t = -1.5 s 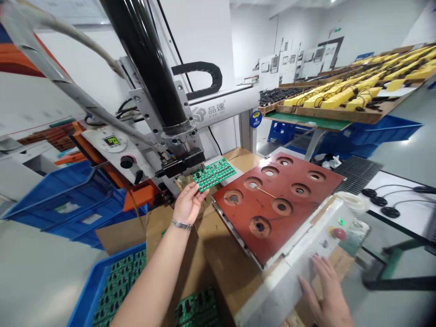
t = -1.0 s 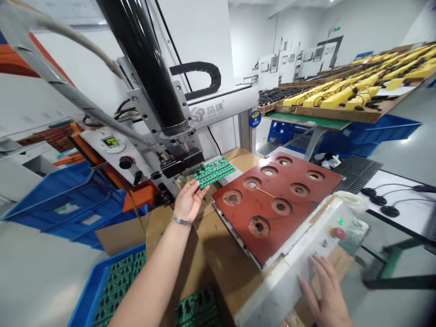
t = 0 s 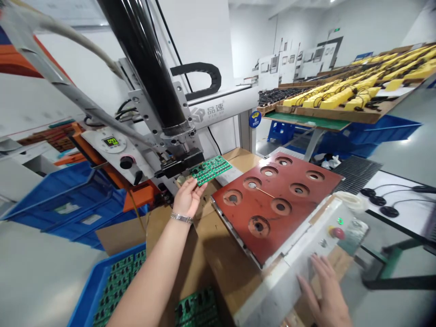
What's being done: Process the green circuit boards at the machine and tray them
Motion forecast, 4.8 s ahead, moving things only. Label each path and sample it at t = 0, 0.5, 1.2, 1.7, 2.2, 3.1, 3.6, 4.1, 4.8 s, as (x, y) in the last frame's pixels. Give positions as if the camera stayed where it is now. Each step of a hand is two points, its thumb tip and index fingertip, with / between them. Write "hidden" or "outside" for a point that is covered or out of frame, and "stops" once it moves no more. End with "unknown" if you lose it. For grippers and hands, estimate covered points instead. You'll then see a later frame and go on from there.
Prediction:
green circuit board: (211, 171) (210, 171) (202, 180) (203, 179) (201, 180) (198, 178) (201, 176) (199, 178) (197, 183)
left hand: (196, 179)/(194, 179) (194, 181)/(193, 181) (187, 192)/(185, 192) (187, 191)/(185, 189) (185, 193)/(183, 192) (183, 189)/(181, 189) (185, 187)/(183, 188) (184, 190)/(182, 189) (180, 196)/(178, 195)

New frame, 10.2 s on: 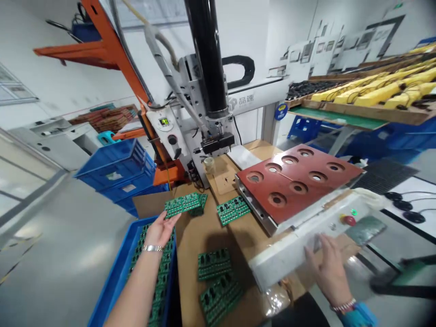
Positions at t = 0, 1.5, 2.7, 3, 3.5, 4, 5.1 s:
green circuit board: (183, 204) (247, 154) (245, 154) (245, 154) (245, 153) (244, 152) (240, 156)
left hand: (168, 208)/(172, 205) (231, 159)/(232, 157) (230, 158)/(230, 157) (231, 158)/(232, 157) (230, 157)/(230, 156) (229, 156)/(230, 155) (225, 161)/(226, 159)

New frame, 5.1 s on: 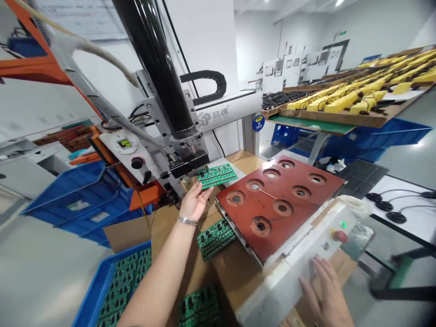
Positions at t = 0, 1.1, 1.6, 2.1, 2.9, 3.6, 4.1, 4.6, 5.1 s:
green circuit board: (217, 176) (217, 177) (218, 177) (215, 173) (214, 174) (209, 180) stops
left hand: (201, 183)/(202, 180) (200, 185)/(201, 181) (202, 182)/(202, 180) (197, 180)/(198, 179) (198, 181)/(198, 181) (193, 188)/(192, 185) (189, 189)/(188, 186) (189, 192)/(188, 188) (189, 188)/(189, 186)

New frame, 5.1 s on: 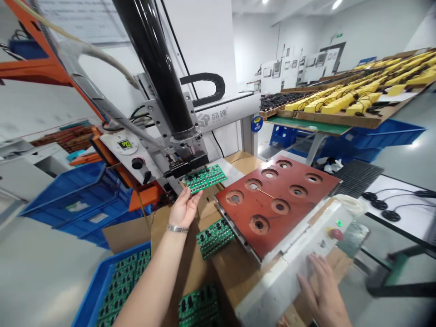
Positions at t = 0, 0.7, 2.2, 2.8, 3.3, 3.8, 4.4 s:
green circuit board: (205, 179) (203, 177) (201, 182) (200, 184) (200, 182) stops
left hand: (189, 188)/(189, 186) (184, 185)/(185, 185) (183, 191)/(184, 189) (182, 194)/(183, 190) (183, 192)/(183, 188) (180, 193)/(180, 191) (182, 190)/(182, 187)

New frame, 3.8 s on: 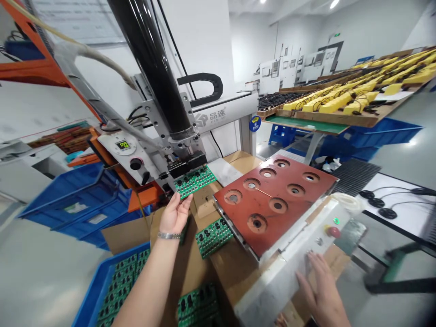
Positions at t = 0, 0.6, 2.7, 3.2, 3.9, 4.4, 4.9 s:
green circuit board: (195, 182) (197, 179) (192, 267) stops
green circuit board: (184, 231) (184, 231) hidden (185, 228) (161, 216) (212, 177) (219, 173)

